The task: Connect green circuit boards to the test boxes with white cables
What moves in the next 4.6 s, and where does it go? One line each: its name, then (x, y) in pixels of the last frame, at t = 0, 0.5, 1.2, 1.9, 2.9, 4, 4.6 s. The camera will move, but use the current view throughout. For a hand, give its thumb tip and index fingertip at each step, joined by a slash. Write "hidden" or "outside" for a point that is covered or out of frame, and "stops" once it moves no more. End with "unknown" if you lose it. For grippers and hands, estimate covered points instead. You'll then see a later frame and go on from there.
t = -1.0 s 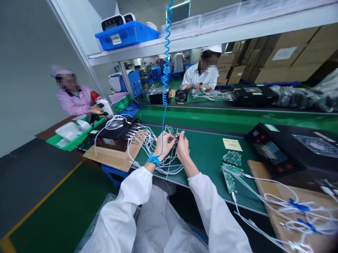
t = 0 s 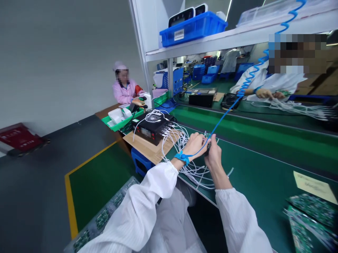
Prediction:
bunch of green circuit boards: (209, 141) (208, 138) (209, 139) (215, 142) (240, 144) (225, 140) (222, 141)
white test cable: (195, 167) (195, 169) (195, 172) (194, 166) (190, 163) (200, 148) (201, 156)
right hand: (213, 133)/(206, 138) (214, 133)/(205, 140) (209, 135)/(205, 137) (233, 130)/(220, 139) (244, 138)/(247, 141) (216, 134)/(219, 132) (223, 132)/(219, 132)

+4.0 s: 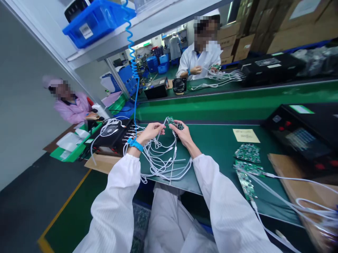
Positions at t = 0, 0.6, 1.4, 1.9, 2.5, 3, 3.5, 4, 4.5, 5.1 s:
bunch of green circuit boards: (178, 126) (175, 130) (174, 134) (175, 135) (183, 131) (186, 130) (188, 130) (202, 126) (190, 129) (202, 177)
white test cable: (156, 146) (156, 156) (156, 159) (157, 161) (168, 160) (169, 159) (170, 159) (170, 156) (172, 166) (172, 166)
left hand: (166, 124)/(166, 127) (170, 125)/(170, 131) (175, 128)/(171, 134) (178, 125)/(167, 134) (181, 138)/(180, 142) (182, 136)/(182, 141) (184, 136)/(183, 141) (177, 136)/(172, 147) (190, 138)/(188, 131) (203, 191)/(199, 175)
right hand: (170, 125)/(173, 121) (170, 122)/(170, 123) (171, 124)/(172, 127) (176, 123)/(176, 128) (191, 120)/(187, 127) (191, 122)/(190, 128) (193, 122)/(192, 127) (207, 120)/(206, 124) (196, 113)/(192, 122) (218, 164)/(206, 160)

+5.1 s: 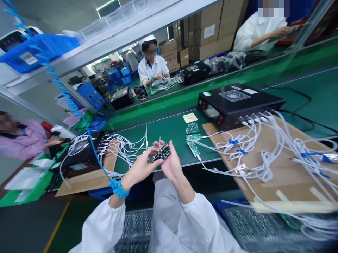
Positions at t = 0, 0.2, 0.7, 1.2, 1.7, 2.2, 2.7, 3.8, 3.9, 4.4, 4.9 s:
bunch of green circuit boards: (162, 153) (163, 159) (166, 170) (169, 170) (172, 172) (175, 173) (168, 173) (186, 173) (188, 173) (190, 174) (186, 179)
left hand: (163, 160)/(160, 152) (168, 170)/(163, 158) (169, 183)/(164, 167) (173, 182)/(167, 171) (173, 174)/(171, 171) (174, 178)/(171, 171) (165, 172)/(167, 174) (189, 180)/(186, 169) (191, 183)/(187, 169) (195, 186)/(190, 169) (186, 190)/(186, 171)
right hand: (170, 140)/(162, 141) (174, 145)/(163, 145) (178, 165)/(167, 155) (176, 167)/(171, 157) (177, 165)/(171, 158) (174, 162)/(172, 159) (169, 160)/(168, 158) (195, 164)/(186, 156) (199, 164)/(188, 155) (202, 165)/(190, 157) (179, 172)/(179, 165)

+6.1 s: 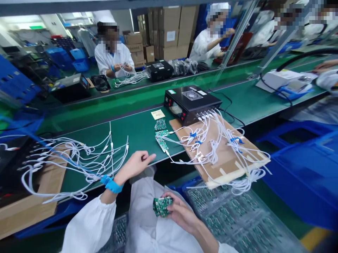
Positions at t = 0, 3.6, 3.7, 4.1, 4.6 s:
bunch of green circuit boards: (163, 206) (220, 195) (219, 194) stops
right hand: (167, 209)/(165, 198) (217, 190)/(220, 188) (216, 189)/(218, 188) (214, 188)/(214, 186) (215, 190)/(214, 189)

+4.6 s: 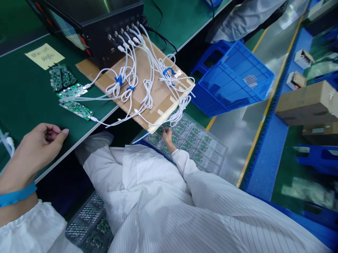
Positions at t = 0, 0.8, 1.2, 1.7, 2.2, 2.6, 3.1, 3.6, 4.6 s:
right hand: (164, 128)/(164, 127) (164, 131)/(163, 130) (170, 123)/(168, 121) (170, 124)/(167, 121) unknown

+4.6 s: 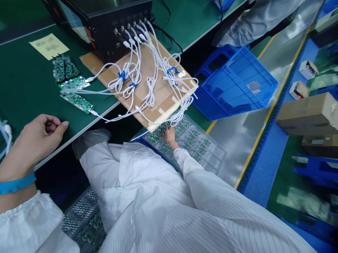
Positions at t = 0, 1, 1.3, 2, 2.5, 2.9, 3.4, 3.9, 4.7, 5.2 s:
left hand: (68, 126)/(60, 127) (68, 126)/(59, 127) (68, 126)/(59, 127) (68, 126)/(60, 127) (68, 126)/(60, 128) (69, 126)/(62, 128) (68, 127)/(61, 128) (68, 126)/(61, 127) (69, 116)/(51, 136) (75, 66)/(53, 68)
right hand: (162, 133)/(165, 124) (175, 134)/(179, 128) (178, 135)/(178, 132) (169, 124)/(169, 122) (156, 137)/(154, 133) (158, 136)/(159, 129) (154, 128)/(159, 122) (152, 130)/(157, 124) (177, 132)/(184, 127) (176, 131)/(184, 126)

